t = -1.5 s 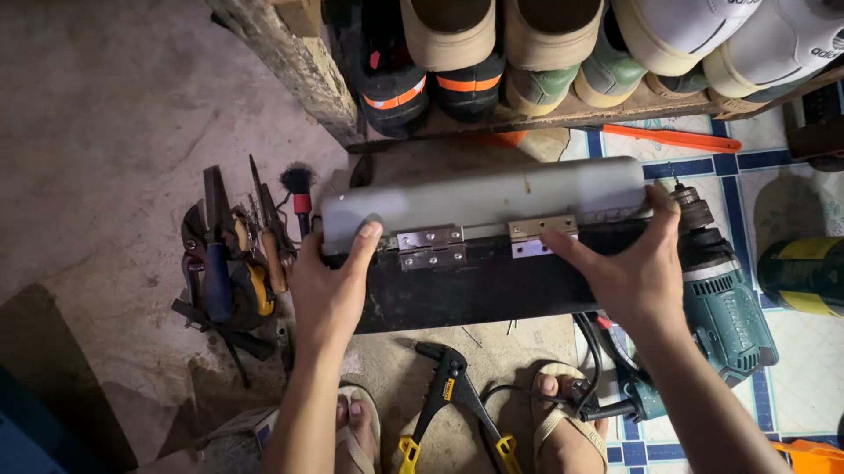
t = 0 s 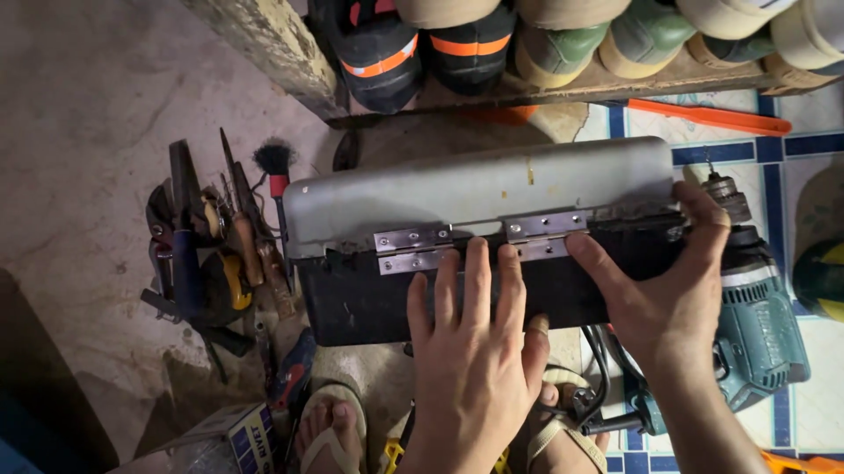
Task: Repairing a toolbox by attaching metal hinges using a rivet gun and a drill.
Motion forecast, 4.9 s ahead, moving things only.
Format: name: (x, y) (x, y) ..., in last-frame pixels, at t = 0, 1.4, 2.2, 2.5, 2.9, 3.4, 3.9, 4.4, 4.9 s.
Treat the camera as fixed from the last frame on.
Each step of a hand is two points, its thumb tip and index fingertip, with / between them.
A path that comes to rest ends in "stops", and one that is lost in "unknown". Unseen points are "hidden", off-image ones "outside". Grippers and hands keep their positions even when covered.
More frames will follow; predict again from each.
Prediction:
grey and black toolbox: (485, 242) (489, 247) (488, 246) (487, 245) (492, 247) (478, 234) (468, 237) (475, 246) (471, 249)
left hand: (537, 322)/(500, 245) (548, 352)/(507, 263) (557, 356)/(510, 255) (545, 348)/(516, 253) (523, 345)/(493, 260) (326, 243)/(282, 222) (304, 276)/(277, 266) (301, 267)/(294, 254) (289, 259)/(267, 246)
right hand: (575, 245)/(689, 191) (596, 254)/(694, 215) (587, 252)/(692, 215) (585, 251)/(691, 218) (592, 254)/(694, 213) (608, 245)/(692, 198) (624, 208)/(649, 193) (645, 201)/(641, 193) (683, 201)/(658, 206)

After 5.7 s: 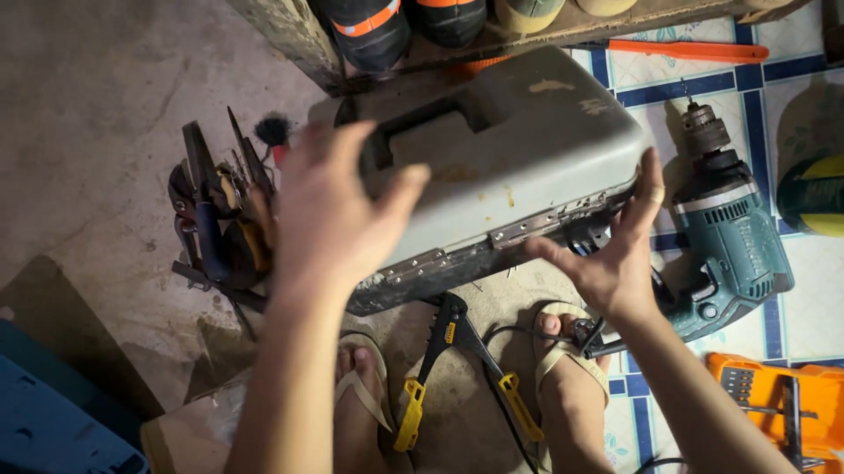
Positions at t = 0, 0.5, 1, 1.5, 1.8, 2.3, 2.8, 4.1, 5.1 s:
grey and black toolbox: (464, 182) (467, 189) (460, 210) (503, 225) (486, 231) (473, 232) (470, 230) (459, 230) (454, 225)
left hand: (425, 173)/(363, 123) (511, 247)/(467, 150) (463, 168)/(415, 151) (425, 122)/(379, 185) (371, 170)/(350, 215) (361, 162)/(367, 199) (336, 174)/(341, 209) (320, 196)/(322, 227) (318, 217)/(317, 247)
right hand: (528, 251)/(657, 153) (538, 233)/(633, 137) (536, 227)/(555, 191) (577, 220)/(668, 117) (556, 216)/(642, 122) (524, 211)/(581, 128) (537, 216)/(591, 117) (505, 228)/(538, 170) (509, 232)/(494, 200)

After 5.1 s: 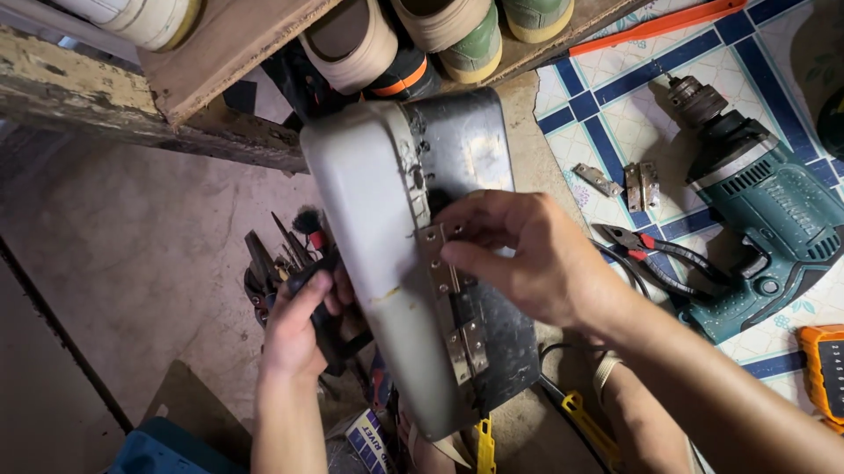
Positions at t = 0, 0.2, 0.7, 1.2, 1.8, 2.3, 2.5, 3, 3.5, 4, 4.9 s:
grey and black toolbox: (422, 258) (428, 252) (436, 245) (439, 245) (424, 254) stops
left hand: (317, 279)/(327, 303) (320, 262)/(333, 283) (327, 232)/(338, 252) (342, 240)/(348, 238) (334, 240)/(318, 234) (337, 243)/(319, 231) (335, 241)/(332, 231) (333, 244)/(299, 232) (381, 255)/(328, 220) (391, 244)/(328, 204) (397, 249)/(334, 203)
right hand: (450, 257)/(438, 231) (450, 245)/(440, 218) (459, 222)/(445, 196) (470, 217)/(456, 209) (447, 223)/(435, 213) (446, 232)/(441, 219) (442, 234)/(428, 218) (434, 234)/(417, 215) (425, 244)/(410, 224) (420, 237)/(413, 214) (427, 241)/(419, 222)

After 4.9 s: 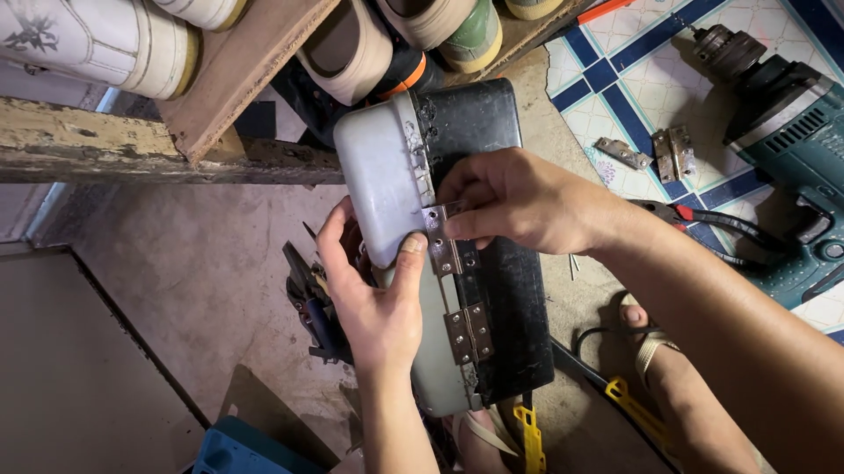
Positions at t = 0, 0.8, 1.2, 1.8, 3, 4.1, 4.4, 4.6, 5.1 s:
grey and black toolbox: (446, 246) (449, 252) (473, 255) (511, 214) (469, 223) stops
teal electric drill: (804, 134) (804, 134) (804, 134) (804, 134) outside (431, 25) (406, 20) (396, 28) (399, 28)
left hand: (416, 239)/(352, 201) (419, 234)/(355, 200) (443, 231)/(386, 193) (466, 218)/(431, 183) outside/(833, 259) unknown
right hand: (445, 229)/(439, 212) (451, 229)/(439, 215) (481, 245)/(468, 216) (517, 200)/(527, 199) (837, 189)/outside (467, 258)/outside (465, 212)/outside (455, 232)/outside (464, 206)/outside

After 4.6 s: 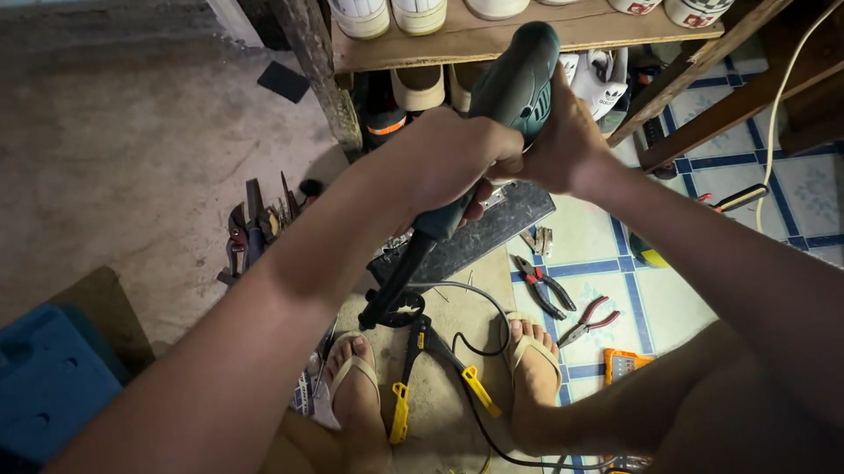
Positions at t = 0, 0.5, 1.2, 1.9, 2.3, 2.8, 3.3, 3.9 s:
teal electric drill: (508, 100) (506, 102) (502, 109) (492, 112) (496, 120) (500, 124) (497, 124) (490, 116)
left hand: (517, 156)/(493, 183) (516, 160)/(497, 189) (508, 163)/(488, 182) (512, 146)/(499, 170) (529, 148)/(511, 170) (520, 153)/(508, 168) (523, 150)/(511, 166) (522, 141)/(504, 159)
right hand: (488, 184)/(557, 54) (491, 180)/(533, 63) (487, 181)/(544, 62) (546, 238)/(529, 152) (532, 211)/(519, 156) (518, 207)/(514, 162) (521, 208)/(513, 161) (527, 209)/(511, 165)

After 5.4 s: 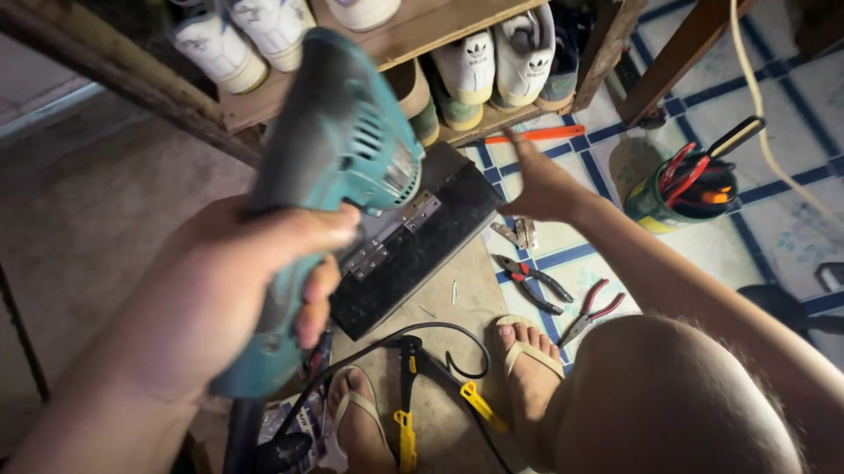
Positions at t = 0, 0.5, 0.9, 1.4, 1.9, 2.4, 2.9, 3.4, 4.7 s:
grey and black toolbox: (402, 237) (402, 237) (402, 237) (399, 244) (389, 245) (387, 249) (388, 249) (386, 251) (398, 257)
teal electric drill: (336, 147) (562, 253) (574, 282) (597, 287) (588, 288) (583, 259) (576, 264) (576, 265) (508, 216)
left hand: (336, 222)/(342, 233) (556, 385)/(493, 306) (532, 405)/(535, 334) (406, 233)/(378, 208) (422, 228)/(390, 204) (421, 234)/(390, 209) (417, 234)/(387, 211) (420, 237)/(389, 212) (408, 225)/(391, 207)
right hand: (511, 216)/(509, 138) (623, 166)/(600, 197) (598, 311)/(580, 286) (607, 308)/(597, 299) (599, 304)/(593, 293) (590, 274)/(589, 259) (585, 276)/(584, 264) (564, 280)/(595, 259) (448, 221)/(450, 195)

